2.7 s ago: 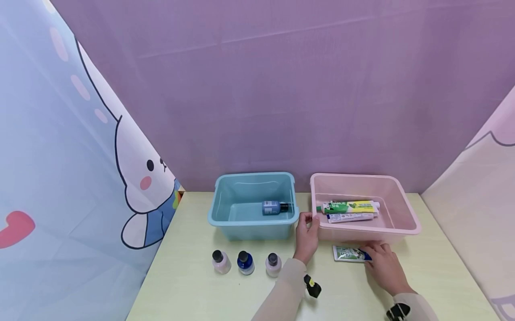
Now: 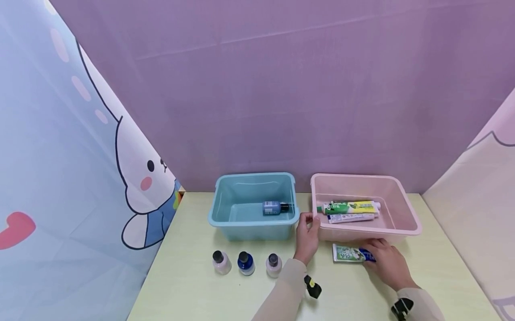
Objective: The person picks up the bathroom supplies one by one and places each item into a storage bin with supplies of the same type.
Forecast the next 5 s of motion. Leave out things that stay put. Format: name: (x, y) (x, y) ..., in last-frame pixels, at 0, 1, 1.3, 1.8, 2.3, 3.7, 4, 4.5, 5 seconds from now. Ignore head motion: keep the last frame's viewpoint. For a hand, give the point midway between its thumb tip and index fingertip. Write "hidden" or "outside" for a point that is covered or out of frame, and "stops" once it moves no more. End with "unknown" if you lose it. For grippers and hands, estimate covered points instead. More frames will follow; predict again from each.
green, white and blue toothpaste tube: (356, 254) (356, 249) (356, 249) (359, 243) (361, 238) (366, 214) (365, 210) (363, 203) (360, 195)
right hand: (362, 256) (362, 251) (363, 250) (365, 245) (367, 240) (373, 217) (368, 211) (371, 205) (367, 197)

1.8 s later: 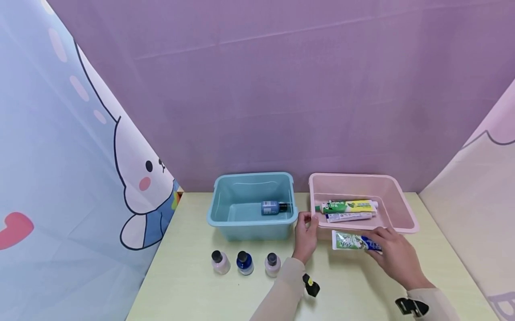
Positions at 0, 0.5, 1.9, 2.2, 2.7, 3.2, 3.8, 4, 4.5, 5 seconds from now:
green, white and blue toothpaste tube: (356, 242) (359, 236) (364, 213) (362, 209) (361, 202) (357, 194) (354, 189) (354, 188) (350, 189) (348, 190)
right hand: (363, 243) (365, 239) (370, 216) (366, 210) (368, 204) (364, 196) (361, 190) (360, 190) (354, 192) (352, 193)

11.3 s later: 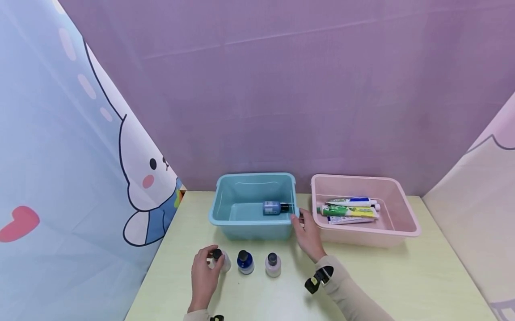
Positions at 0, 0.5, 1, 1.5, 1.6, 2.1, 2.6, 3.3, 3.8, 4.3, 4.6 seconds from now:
pale pink bottle with black cap: (221, 260) (221, 260) (222, 261) (221, 261) (220, 260) (218, 254) (218, 246) (219, 238) (220, 232) (224, 225) (227, 220)
left hand: (218, 251) (219, 252) (219, 252) (217, 251) (217, 251) (215, 244) (215, 236) (216, 228) (219, 223) (223, 217) (227, 212)

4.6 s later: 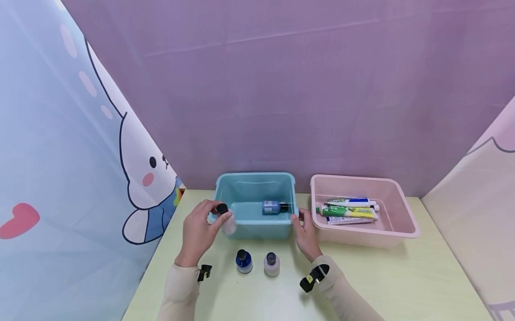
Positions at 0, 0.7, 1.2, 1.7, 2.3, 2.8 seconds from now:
pale pink bottle with black cap: (226, 219) (231, 209) (231, 202) (232, 199) (233, 195) (232, 194)
left hand: (226, 211) (231, 200) (231, 194) (232, 193) (233, 187) (231, 185)

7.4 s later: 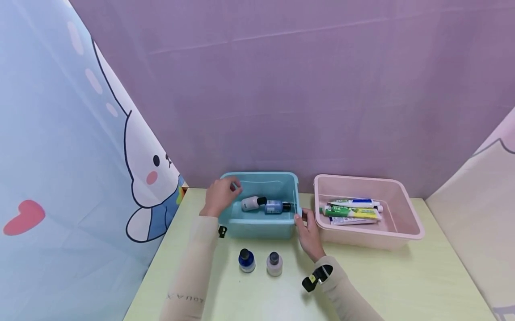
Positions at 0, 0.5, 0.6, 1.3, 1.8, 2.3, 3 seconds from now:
left hand: (239, 189) (235, 196) (235, 199) (242, 225) (246, 243) (248, 252) (247, 255)

